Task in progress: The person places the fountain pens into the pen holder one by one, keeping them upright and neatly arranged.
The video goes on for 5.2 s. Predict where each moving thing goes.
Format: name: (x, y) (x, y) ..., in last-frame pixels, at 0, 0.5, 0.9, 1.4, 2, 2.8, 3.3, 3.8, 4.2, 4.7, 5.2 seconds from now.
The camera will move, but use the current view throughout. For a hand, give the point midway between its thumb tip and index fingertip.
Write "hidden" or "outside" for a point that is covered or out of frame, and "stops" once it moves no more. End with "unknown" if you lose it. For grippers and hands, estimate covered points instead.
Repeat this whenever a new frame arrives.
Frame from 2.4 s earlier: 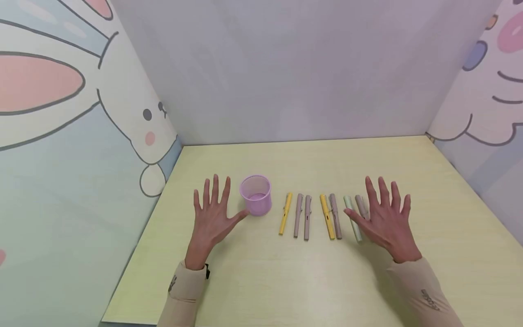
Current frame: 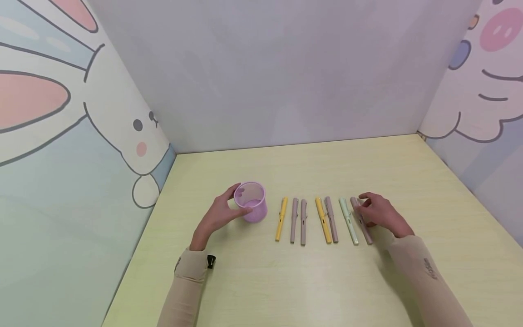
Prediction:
mauve fountain pen: (361, 221) (361, 220) (364, 222) (363, 217) (359, 209) (342, 196) (324, 189) (306, 184) (294, 179) (283, 177) (272, 175)
right hand: (361, 206) (359, 207) (360, 206) (363, 199) (363, 190) (347, 179) (330, 173) (313, 167) (301, 164) (291, 161) (280, 159)

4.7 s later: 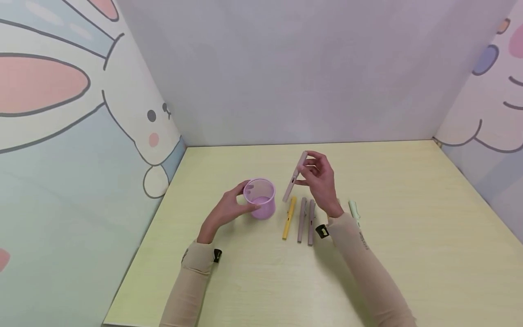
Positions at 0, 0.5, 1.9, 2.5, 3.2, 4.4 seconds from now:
mauve fountain pen: (295, 176) (284, 174) (272, 179) (271, 184) (261, 191) (261, 191)
right hand: (303, 160) (293, 158) (277, 165) (273, 169) (275, 169) (307, 166)

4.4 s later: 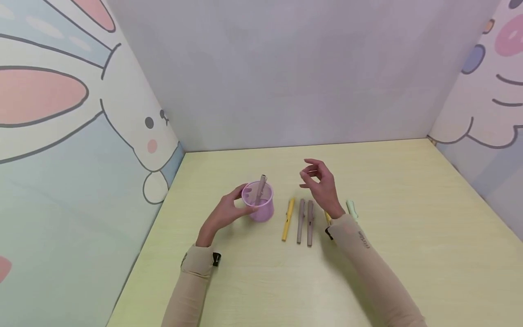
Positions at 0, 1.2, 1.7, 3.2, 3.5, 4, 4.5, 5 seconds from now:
right hand: (304, 167) (340, 171) (351, 173) (364, 189) (362, 192) (361, 198) (359, 202) (356, 205)

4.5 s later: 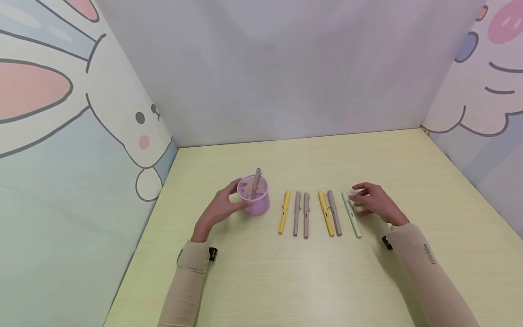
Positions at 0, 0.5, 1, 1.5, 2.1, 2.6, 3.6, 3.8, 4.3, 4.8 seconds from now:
mint green fountain pen: (351, 214) (351, 214) (351, 214) (351, 215) (353, 214) (353, 211) (350, 201) (349, 199) (346, 196) (341, 192)
right hand: (354, 194) (352, 197) (349, 198) (349, 201) (351, 199) (352, 194) (353, 182) (352, 181) (351, 177) (347, 173)

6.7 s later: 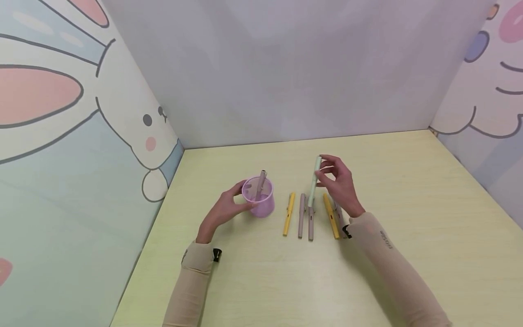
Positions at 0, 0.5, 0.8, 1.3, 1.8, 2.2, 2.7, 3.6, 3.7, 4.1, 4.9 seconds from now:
mint green fountain pen: (315, 182) (305, 180) (300, 179) (292, 177) (286, 175) (282, 172) (280, 169) (273, 171) (272, 172) (269, 176) (262, 188)
right hand: (320, 165) (310, 163) (305, 162) (297, 160) (292, 157) (287, 155) (285, 152) (279, 154) (278, 155) (272, 160) (276, 162)

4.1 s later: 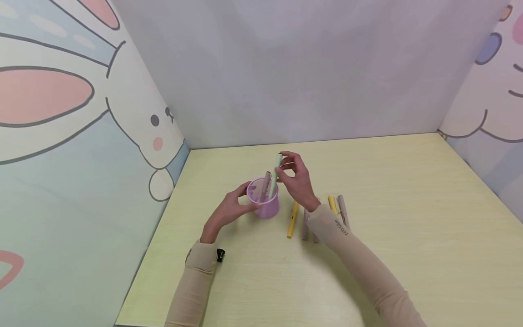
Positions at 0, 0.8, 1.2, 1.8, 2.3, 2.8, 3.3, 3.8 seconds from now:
mint green fountain pen: (275, 177) (267, 190) stops
right hand: (278, 161) (282, 164) (291, 163) (306, 162) (317, 164) (325, 165) (332, 167) (339, 170)

